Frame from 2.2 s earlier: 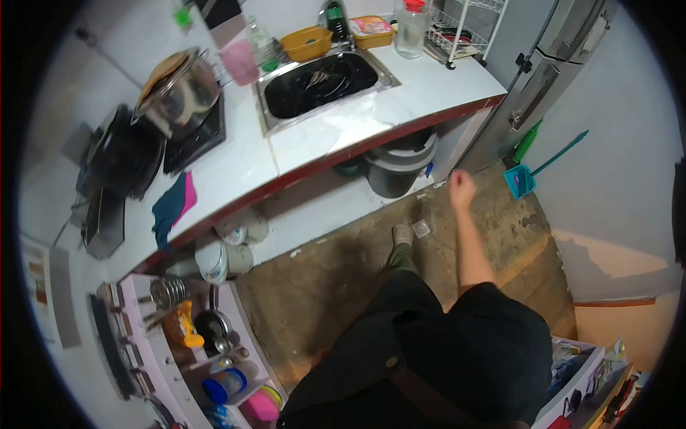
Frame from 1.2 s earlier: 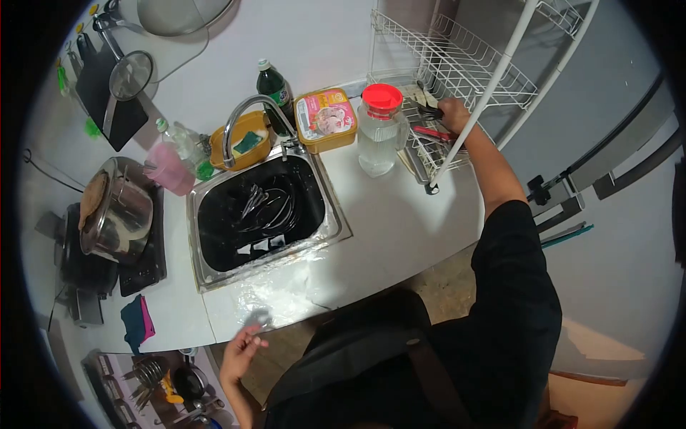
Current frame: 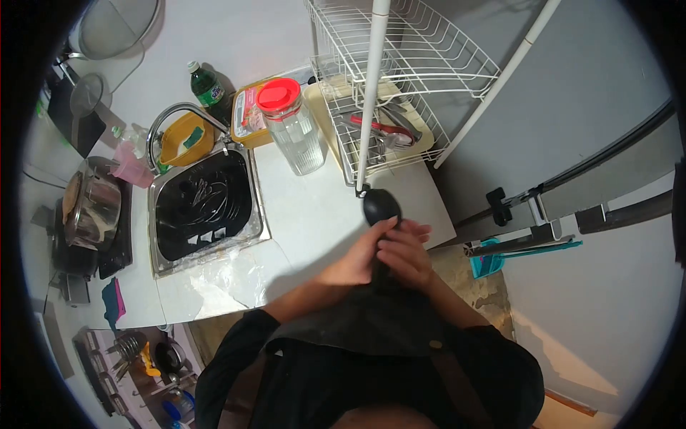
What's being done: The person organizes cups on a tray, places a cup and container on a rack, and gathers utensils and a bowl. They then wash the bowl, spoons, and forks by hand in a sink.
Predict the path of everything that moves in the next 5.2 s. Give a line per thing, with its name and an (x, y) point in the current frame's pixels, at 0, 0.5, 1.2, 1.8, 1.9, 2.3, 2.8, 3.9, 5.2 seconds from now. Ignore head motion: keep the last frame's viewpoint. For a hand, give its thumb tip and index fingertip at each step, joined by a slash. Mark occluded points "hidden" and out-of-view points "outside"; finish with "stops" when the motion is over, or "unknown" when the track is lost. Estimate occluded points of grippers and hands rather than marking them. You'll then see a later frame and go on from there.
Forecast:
stack of black plastic spoons: (382, 214) (299, 238) (295, 232) (371, 215) (351, 211) (330, 211) (311, 214) (314, 234) (309, 217)
red plastic spoon: (384, 128) (360, 118) (367, 114) (376, 221) (360, 224) (337, 228) (318, 231) (314, 241) (307, 219)
bunch of metal spoons and forks: (394, 139) (388, 140) (379, 142) (382, 243) (382, 240) (375, 142) (391, 126) (328, 256) (325, 221)
left hand: (387, 215)/(414, 227) (317, 244)/(314, 236) (308, 241)/(310, 232) (363, 227)/(379, 226) (360, 230)/(374, 227) (343, 232)/(347, 228) (327, 234)/(332, 229) (332, 253)/(333, 235) (323, 225)/(328, 225)
right hand: (386, 262)/(382, 254) (371, 122)/(371, 121) (383, 118)/(382, 111) (369, 258)/(360, 259) (371, 249)/(363, 248) (372, 147)/(379, 138) (389, 115)/(391, 115) (387, 106)/(383, 104) (401, 136)/(397, 132)

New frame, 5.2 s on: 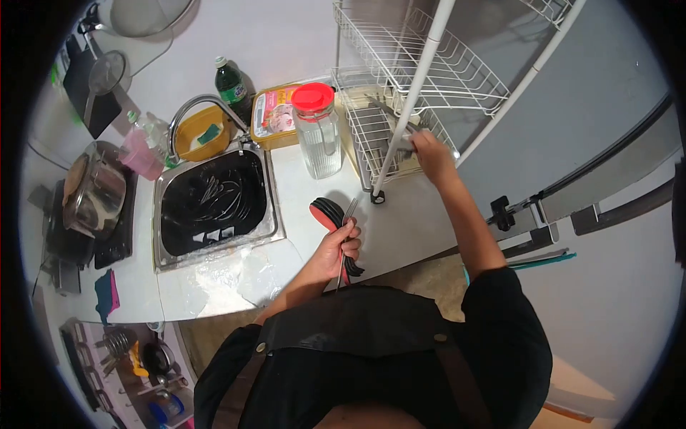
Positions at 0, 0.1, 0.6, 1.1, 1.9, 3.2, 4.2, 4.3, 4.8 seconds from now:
stack of black plastic spoons: (333, 214) (336, 215) (380, 201) (372, 200) (386, 213) (227, 282) (235, 243) (236, 240) (230, 230)
red plastic spoon: (325, 220) (328, 220) (373, 207) (365, 205) (377, 217) (225, 291) (233, 252) (233, 249) (226, 236)
bunch of metal spoons and forks: (347, 220) (351, 220) (402, 213) (410, 206) (412, 228) (254, 285) (262, 254) (262, 251) (258, 242)
handful of metal cutlery: (392, 113) (392, 113) (392, 113) (392, 113) (392, 113) (382, 128) (410, 214) (401, 258) (335, 211)
left hand: (346, 223)/(350, 224) (348, 220)/(353, 226) (401, 204)/(412, 204) (392, 196)/(402, 194) (408, 218)/(424, 226) (254, 279)/(259, 277) (259, 245)/(264, 246) (260, 243)/(265, 244) (253, 229)/(259, 230)
right hand: (420, 146)/(416, 142) (430, 167)/(427, 157) (410, 199)/(408, 189) (411, 189)/(405, 177) (417, 255)/(409, 250) (383, 141)/(396, 136) (430, 212)/(438, 218) (434, 253)/(437, 249) (353, 218)/(365, 220)

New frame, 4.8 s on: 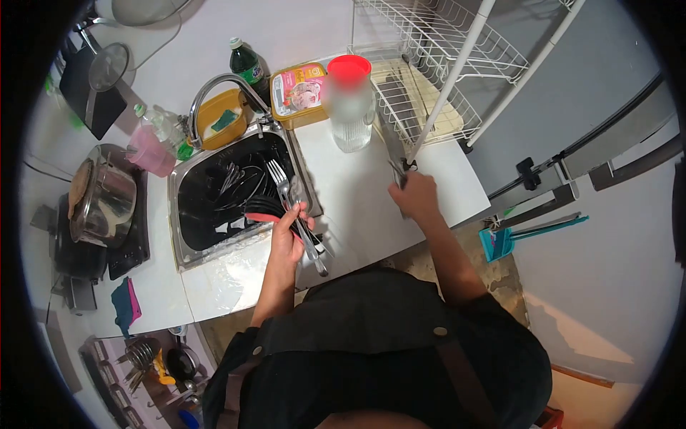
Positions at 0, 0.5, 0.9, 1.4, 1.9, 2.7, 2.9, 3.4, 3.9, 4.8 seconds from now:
stack of black plastic spoons: (268, 210) (249, 247) (254, 245) (251, 249) (242, 252) (299, 227) (306, 221) (249, 315) outside outside
red plastic spoon: (264, 218) (246, 257) (251, 255) (246, 259) (238, 261) (300, 240) (303, 233) (247, 328) hidden hidden
bunch of metal spoons and forks: (300, 220) (276, 250) (282, 246) (278, 254) (270, 255) (330, 221) (337, 214) (271, 301) outside outside
handful of metal cutlery: (398, 172) (396, 156) (397, 158) (404, 160) (397, 149) hidden hidden hidden hidden hidden
left hand: (293, 206)/(300, 206) (271, 241)/(277, 239) (279, 244)/(283, 241) (275, 249)/(270, 241) (267, 253)/(264, 245) (307, 232)/(317, 226) (319, 227)/(333, 223) (273, 298)/(282, 301) outside outside
right hand: (395, 185)/(406, 187) (382, 143)/(384, 146) (380, 137)/(382, 140) (382, 138)/(384, 135) (411, 168)/(407, 161) (356, 277)/(353, 279) (359, 267)/(355, 270) (303, 273)/(300, 269) outside outside

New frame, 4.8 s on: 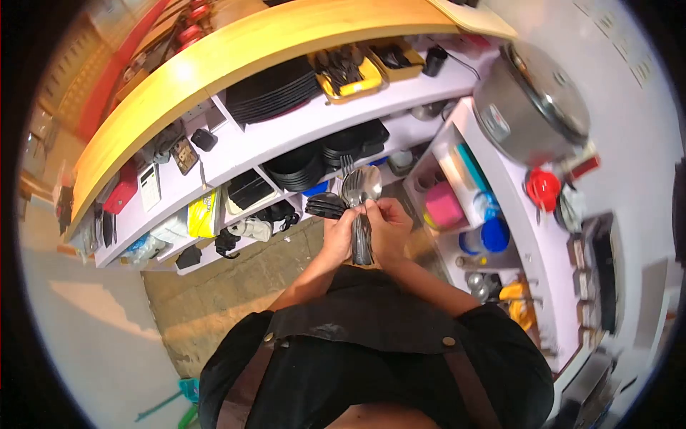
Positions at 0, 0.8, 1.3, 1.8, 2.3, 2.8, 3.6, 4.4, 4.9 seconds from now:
stack of black plastic spoons: (327, 206) (288, 124) (311, 111) (311, 108) (307, 116) (300, 123) (294, 127) (296, 126) (308, 112)
red plastic spoon: hidden hidden hidden hidden hidden hidden hidden (292, 133) (307, 119)
bunch of metal spoons and forks: (360, 204) (311, 123) (335, 111) (336, 108) (332, 114) (325, 120) (319, 123) (321, 118) (331, 105)
left hand: (355, 207)/(359, 205) (311, 120)/(315, 120) (334, 108)/(339, 110) (335, 103)/(336, 104) (332, 109)/(333, 111) (324, 115)/(325, 116) (317, 119)/(320, 120) (322, 116)/(320, 113) (332, 104)/(332, 101)
right hand: (367, 203)/(370, 208) (329, 65)/(328, 63) (353, 66)/(360, 67) (349, 70)/(356, 69) (362, 64)/(361, 56) (346, 39)/(349, 31) (320, 73)/(322, 60) (337, 112)/(339, 114) (342, 105)/(343, 108)

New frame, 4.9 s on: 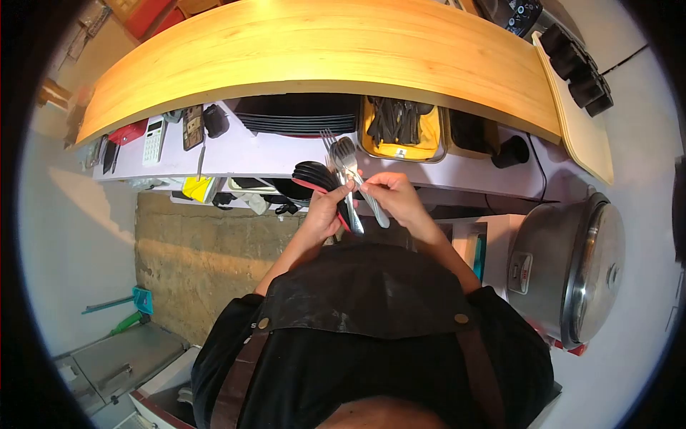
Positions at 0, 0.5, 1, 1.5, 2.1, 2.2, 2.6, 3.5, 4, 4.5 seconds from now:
stack of black plastic spoons: (317, 177) (308, 176) (311, 175) (321, 177) (312, 186) (313, 185) (309, 191) (312, 173) (416, 145) (466, 129)
red plastic spoon: (312, 187) (307, 189) (313, 188) (319, 187) (307, 194) (308, 193) (306, 199) (310, 188) (420, 163) (473, 135)
bunch of metal spoons and forks: (349, 180) (339, 185) (339, 179) (346, 186) (343, 186) (347, 186) (384, 137) hidden hidden hidden
left hand: (350, 181)/(355, 174) (341, 185)/(346, 180) (341, 179)/(346, 173) (352, 183)/(353, 169) (346, 190)/(345, 167) (346, 189)/(346, 167) (337, 192)/(340, 176) (328, 179)/(332, 186) (429, 176)/(433, 176) (377, 197)/(383, 186)
right hand: (362, 188)/(362, 190) (396, 129)/(398, 133) (346, 194)/(352, 192) (409, 130)/(413, 131) (346, 200)/(345, 198) (350, 200)/(348, 197) (387, 145)/(391, 142) (387, 129)/(391, 126) (417, 198)/(417, 193) (470, 119)/(471, 125)

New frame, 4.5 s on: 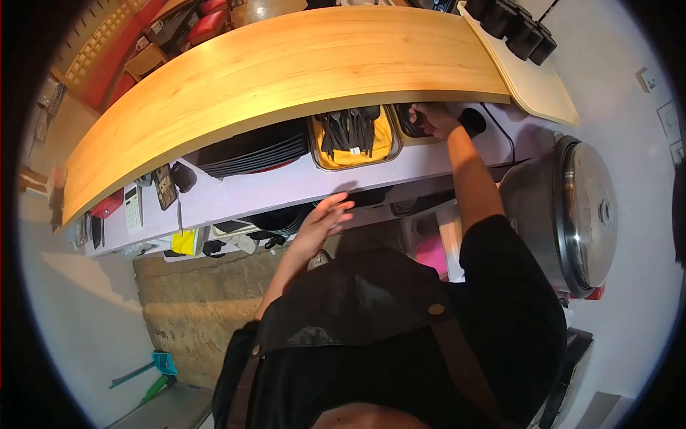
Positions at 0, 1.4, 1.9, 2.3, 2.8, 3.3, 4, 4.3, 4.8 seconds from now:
left hand: (339, 208)/(344, 197) (285, 222)/(289, 218) (300, 247)/(301, 246) (278, 239)/(279, 242) (377, 299)/(371, 297) outside outside outside outside
right hand: (414, 107)/(416, 113) (409, 116)/(424, 91) (429, 114)/(435, 105) (399, 284)/(404, 284) (286, 417)/(287, 415) (217, 381)/(217, 378) outside outside outside

